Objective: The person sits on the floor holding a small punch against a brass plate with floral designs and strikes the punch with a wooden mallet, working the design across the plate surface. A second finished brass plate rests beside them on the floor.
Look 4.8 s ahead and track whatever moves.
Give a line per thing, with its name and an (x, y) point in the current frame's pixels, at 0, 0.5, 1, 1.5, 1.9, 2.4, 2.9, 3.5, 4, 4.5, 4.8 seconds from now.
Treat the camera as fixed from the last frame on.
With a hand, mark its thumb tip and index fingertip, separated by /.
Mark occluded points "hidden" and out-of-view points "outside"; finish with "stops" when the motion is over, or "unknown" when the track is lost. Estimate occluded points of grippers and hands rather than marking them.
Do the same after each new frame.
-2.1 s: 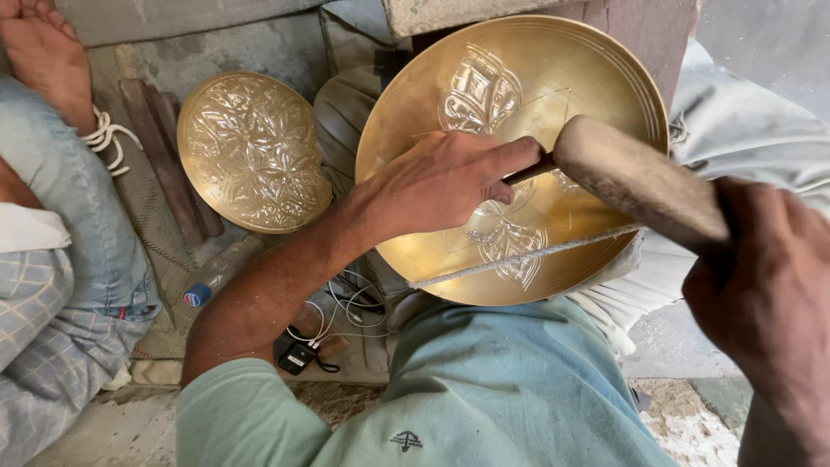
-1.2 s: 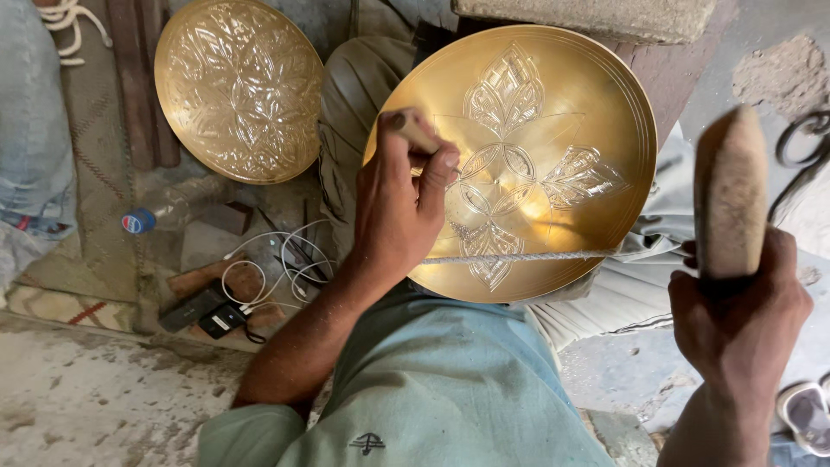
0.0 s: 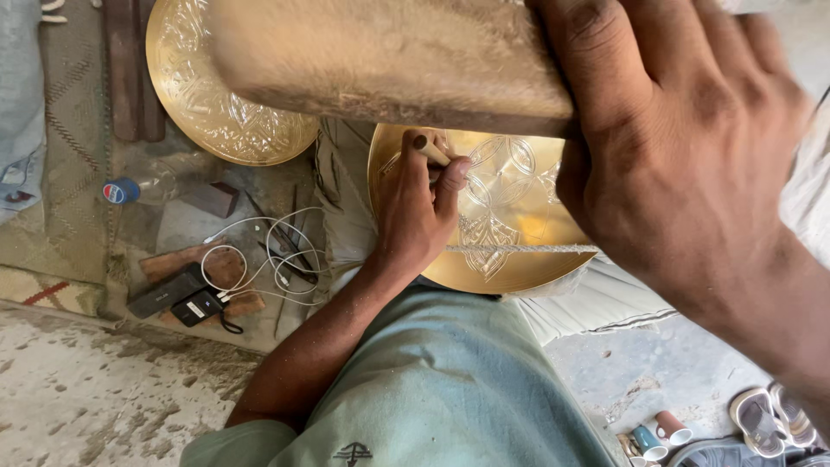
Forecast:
wooden mallet: (480, 65) (547, 101) (661, 171) (653, 170) (666, 131) (665, 121) (697, 125) (665, 111) (676, 110) (655, 133) (658, 129)
small metal punch: (438, 156) (482, 155) (523, 155) (501, 124) (508, 141) (519, 137) (520, 140) (510, 137) stops
left hand: (465, 162)/(444, 161) (477, 161)/(452, 154) (492, 154)/(522, 144) (513, 147)/(501, 106) (510, 163)/(516, 123) (516, 162)/(527, 116) (514, 166)/(527, 119) (517, 161)/(514, 118) (520, 159)/(516, 121) stops
right hand: (601, 112)/(572, 42) (657, 124)/(623, 74) (700, 202)/(698, 162) (701, 204)/(696, 172) (683, 186)/(682, 153) (700, 164)/(694, 114) (693, 174)/(691, 125) (704, 156)/(688, 108) (708, 148)/(690, 116) (700, 154)/(685, 114) (698, 156)/(683, 112)

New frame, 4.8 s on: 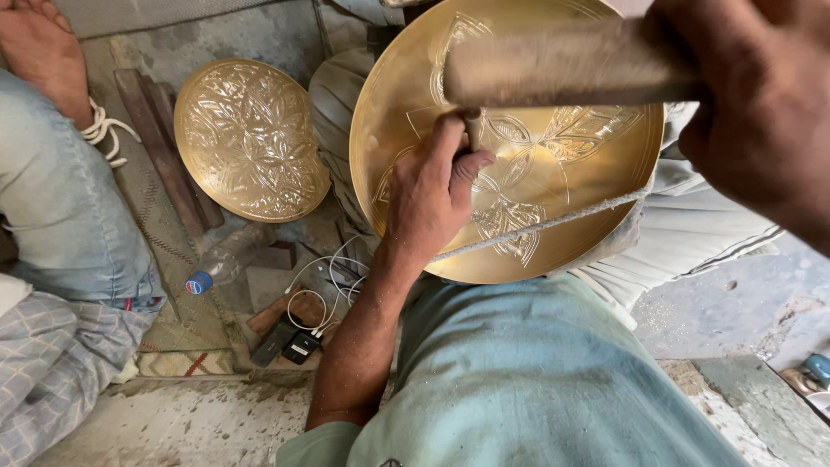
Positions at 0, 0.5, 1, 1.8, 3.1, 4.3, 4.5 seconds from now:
wooden mallet: (622, 62) (646, 26) (705, 18) (717, 14) (630, 52) (704, 4) (612, 44)
right hand: (688, 72)/(640, 34) (700, 67)/(647, 18) (693, 67)/(647, 18) (670, 65)/(678, 22) (705, 55)/(664, 1) (693, 49)/outside (685, 59)/(657, 24)

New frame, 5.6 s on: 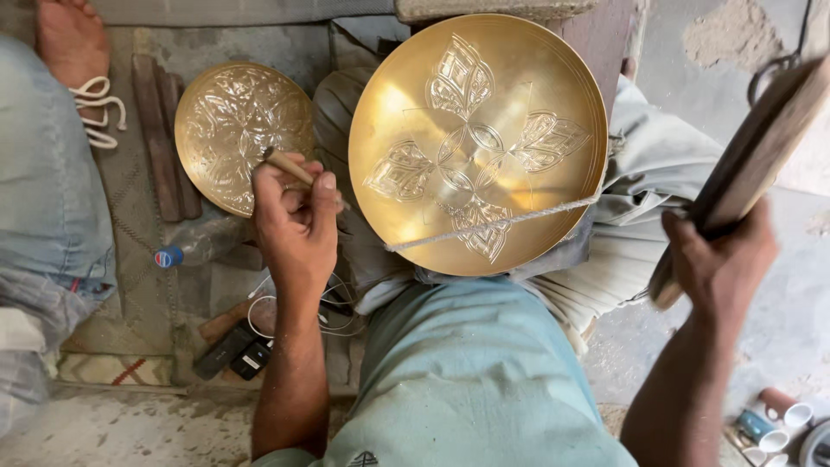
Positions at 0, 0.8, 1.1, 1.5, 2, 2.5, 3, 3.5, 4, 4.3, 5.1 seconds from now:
wooden mallet: (742, 175) (713, 302) (710, 286) (710, 219) (532, 6) (524, 9) (503, 31) (506, 41) (549, 37) (696, 57) (690, 123)
small metal punch: (301, 174) (416, 55) (366, 93) (414, 108) (424, 91) (421, 94) (419, 102) (418, 106) (429, 98) (350, 110) (339, 75)
left hand: (327, 180)/(300, 163) (408, 53)/(408, 35) (395, 107)/(370, 74) (442, 130)/(415, 108) (443, 114)/(419, 92) (439, 117)/(413, 94) (435, 123)/(411, 94) (436, 121)/(408, 99) (441, 123)/(421, 96) (374, 126)/(356, 117) (369, 102)/(340, 78)
right hand: (680, 215)/(714, 202) (655, 305)/(673, 295) (653, 286)/(672, 278) (652, 241)/(685, 229) (588, 29)/outside outside (594, 39)/outside (573, 54)/(525, 15) (611, 65)/(571, 25) (649, 138)/(685, 89) (631, 169)/(651, 145)

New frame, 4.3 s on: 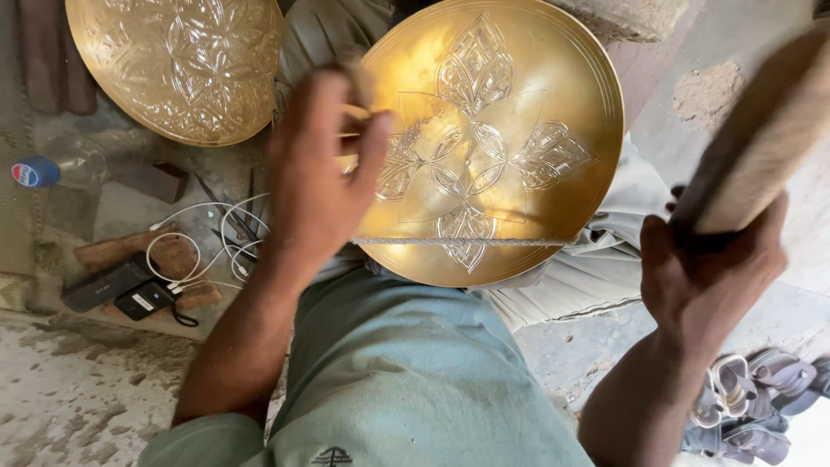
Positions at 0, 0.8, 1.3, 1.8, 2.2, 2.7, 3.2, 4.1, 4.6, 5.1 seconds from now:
wooden mallet: (746, 162) (690, 205) (727, 161) (628, 74) (711, 81) (684, 197) (589, 263) (645, 204) (654, 133) (615, 54)
small metal punch: (359, 88) (363, 43) (461, 115) (473, 124) (504, 116) (558, 147) (557, 184) (547, 136) (518, 113) (469, 107)
left hand: (386, 118)/(365, 101) (391, 91)/(364, 49) (491, 137)/(458, 101) (499, 143)/(470, 122) (513, 142)/(511, 96) (526, 151)/(576, 137) (534, 167)/(572, 169) (519, 148)/(559, 123) (510, 138)/(519, 101) (491, 134)/(472, 104)
right hand: (666, 223)/(718, 188) (622, 231)/(645, 210) (655, 204)/(713, 165) (703, 123)/(724, 21) (728, 149)/(740, 76) (670, 236)/(708, 204) (578, 301)/(608, 279) (647, 242)/(675, 216) (687, 172)/(691, 143) (690, 115)/(675, 63)

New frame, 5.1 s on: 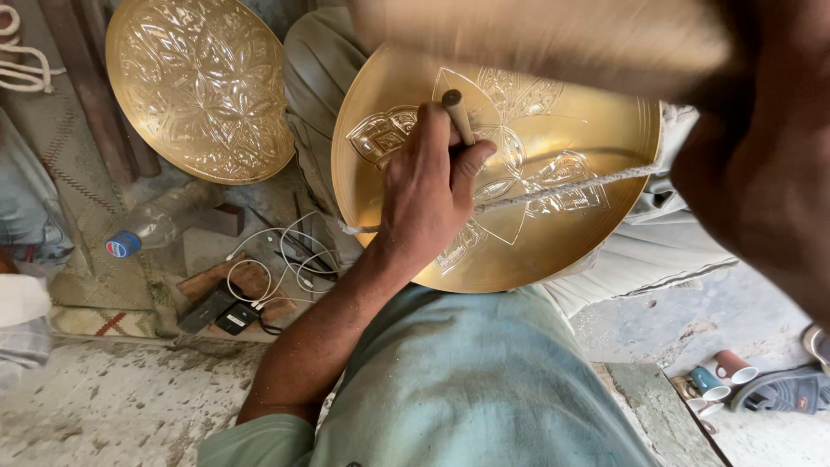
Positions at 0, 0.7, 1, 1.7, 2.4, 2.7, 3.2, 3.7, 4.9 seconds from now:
wooden mallet: (610, 39) (630, 194) (685, 186) (695, 215) (803, 180) (662, 109) (555, 91) (696, 56) (758, 143)
small metal punch: (460, 122) (271, 186) (357, 250) (334, 256) (448, 156) (457, 161) (459, 154) (480, 139) (549, 146)
left hand: (490, 145)/(462, 118) (319, 204)/(292, 182) (377, 272)/(369, 253) (365, 268)/(344, 257) (480, 166)/(459, 150) (489, 170)/(466, 162) (491, 165)/(470, 164) (507, 159)/(478, 150) (539, 172)/(542, 139)
right hand: (723, 93)/(688, 38) (598, 223)/(659, 187) (618, 224)/(671, 169) (627, 238)/(663, 206) (699, 240)/(771, 196) (737, 169)/(763, 106) (679, 125)/(639, 63) (770, 73)/(701, 35) (754, 193)/(794, 130)

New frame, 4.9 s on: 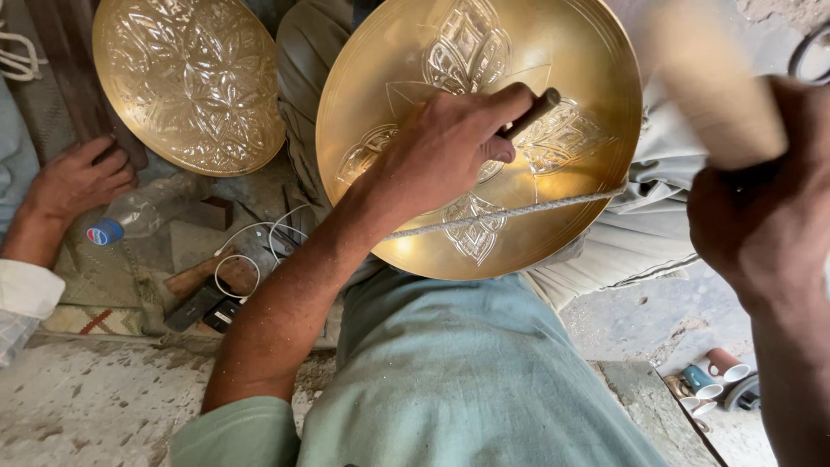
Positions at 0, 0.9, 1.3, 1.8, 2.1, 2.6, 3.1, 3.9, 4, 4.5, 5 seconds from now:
wooden mallet: (729, 110) (694, 125) (698, 117) (767, 146) (768, 193) (741, 196) (736, 196) (735, 188) (733, 191) (730, 191) (718, 197)
small metal punch: (527, 119) (519, 128) (511, 132) (305, 173) hidden hidden hidden hidden hidden hidden hidden
long black power bank: (195, 306) (195, 306) (195, 306) (195, 306) (195, 306) (195, 305) (211, 298) hidden hidden hidden hidden
small black device with white label and strap: (223, 315) (223, 315) (223, 315) (223, 315) (223, 315) (228, 318) (234, 322) (245, 321) (245, 321) (245, 321) (256, 317)
white charging cable: (257, 253) (257, 253) (257, 253) (257, 253) (257, 253) (271, 260) (278, 267) (328, 269) (328, 269) (328, 269) (316, 267)
left hand: (517, 147)/(519, 112) (510, 155)/(510, 123) (503, 157)/(505, 127) (335, 181)/(335, 168) (263, 263)/(223, 249) (246, 264)/(182, 254) (251, 303)/(214, 286) (280, 229)/(286, 222) (276, 232)/(282, 225) (321, 303)/(323, 293) (202, 252)/(214, 241)
right hand: (728, 162)/(763, 94) (731, 175)/(727, 135) (725, 170)/(725, 127) (719, 197)/(731, 171) (701, 228)/(739, 203) (679, 226)/(707, 209) (678, 227)/(708, 205) (677, 223)/(706, 202) (677, 223)/(705, 203) (674, 224)/(699, 205) (668, 227)/(700, 201)

